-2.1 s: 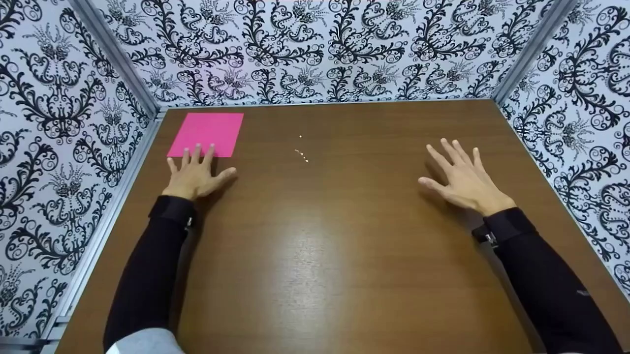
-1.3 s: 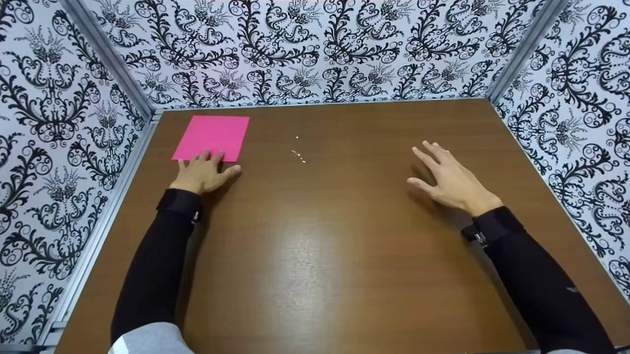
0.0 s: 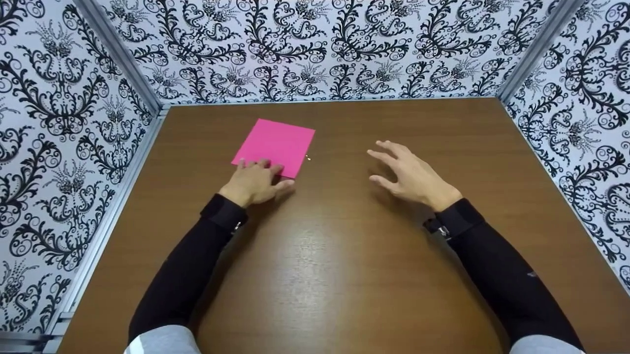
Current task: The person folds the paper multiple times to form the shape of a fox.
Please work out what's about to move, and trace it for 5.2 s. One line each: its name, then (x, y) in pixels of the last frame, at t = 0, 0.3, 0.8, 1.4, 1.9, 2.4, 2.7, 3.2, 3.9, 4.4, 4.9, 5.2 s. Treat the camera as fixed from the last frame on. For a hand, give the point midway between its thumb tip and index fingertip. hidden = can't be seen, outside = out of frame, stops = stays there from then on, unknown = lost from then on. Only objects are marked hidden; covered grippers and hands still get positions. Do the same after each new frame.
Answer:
pink origami paper: (275, 148) (287, 149) (308, 158) (325, 165) (330, 168) (330, 168) (330, 168) (332, 170) (331, 177) (330, 182) stops
left hand: (290, 176) (300, 179) (319, 191) (334, 201) (337, 205) (336, 204) (333, 202) (326, 191) (316, 170) (312, 161) stops
right hand: (372, 167) (363, 169) (352, 172) (352, 186) (353, 195) (353, 197) (353, 198) (353, 201) (354, 208) (353, 214) stops

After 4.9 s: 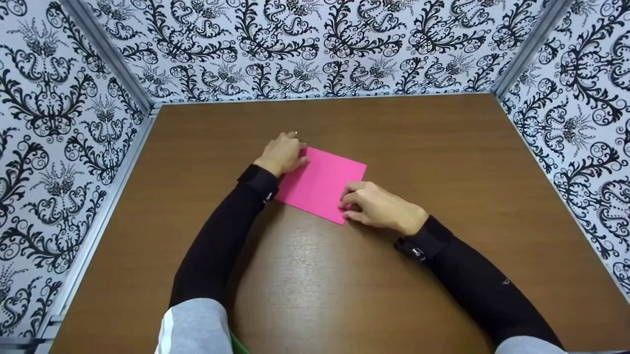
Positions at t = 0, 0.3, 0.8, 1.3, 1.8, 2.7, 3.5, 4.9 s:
left hand: (309, 158) (309, 158) (309, 156) (313, 154) (315, 146) (316, 142) (324, 176) (333, 209)

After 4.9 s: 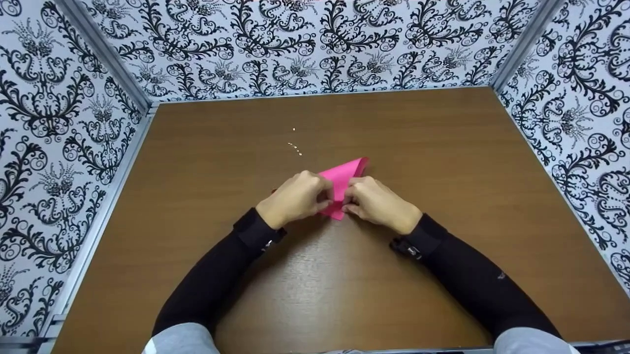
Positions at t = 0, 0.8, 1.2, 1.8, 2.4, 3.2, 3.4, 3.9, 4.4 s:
left hand: (331, 204) (332, 213) (335, 214) stops

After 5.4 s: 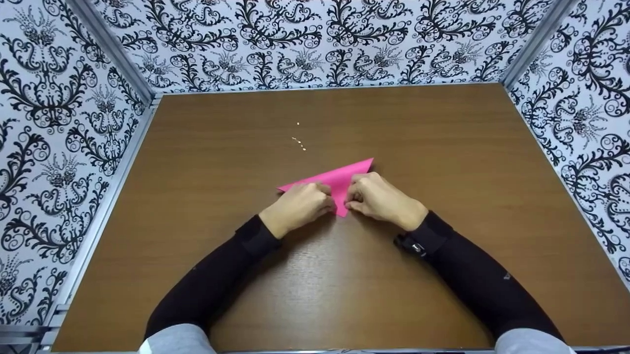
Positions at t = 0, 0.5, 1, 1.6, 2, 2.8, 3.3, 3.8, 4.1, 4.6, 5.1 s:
right hand: (348, 209) (348, 208) (345, 179) (329, 181) (328, 179) (327, 171) (331, 170) (336, 169) (341, 168) (352, 164) (362, 161)

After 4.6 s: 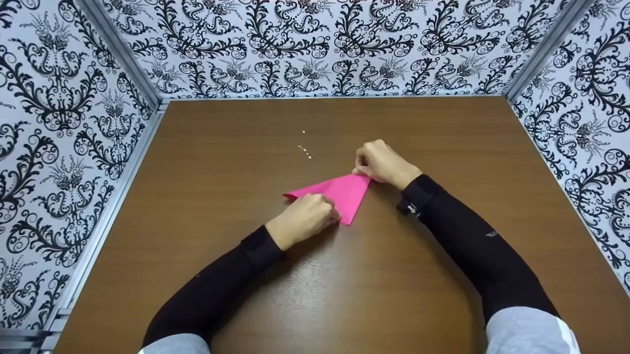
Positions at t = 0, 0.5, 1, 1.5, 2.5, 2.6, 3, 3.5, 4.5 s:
left hand: (336, 223) (337, 223) (336, 224) (337, 223) (338, 223) (337, 223) (336, 222) (338, 222) (330, 204)
right hand: (357, 173) (367, 170) (374, 168) (380, 167) (366, 174) (362, 179) (354, 198) (352, 206) (352, 209)

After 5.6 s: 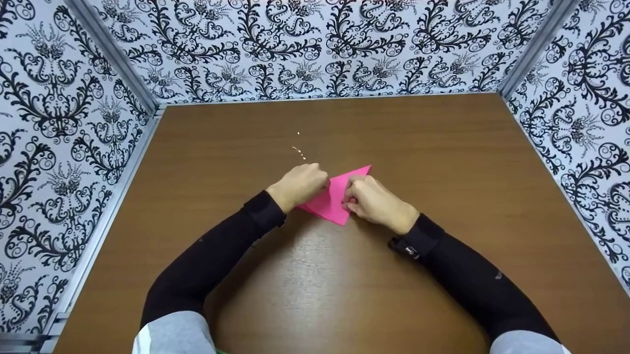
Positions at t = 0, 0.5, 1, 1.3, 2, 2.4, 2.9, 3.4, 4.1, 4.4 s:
left hand: (324, 189) (326, 192) (321, 191) (318, 193) (314, 195) (303, 197) (291, 202) (274, 207) (270, 203) (276, 194)

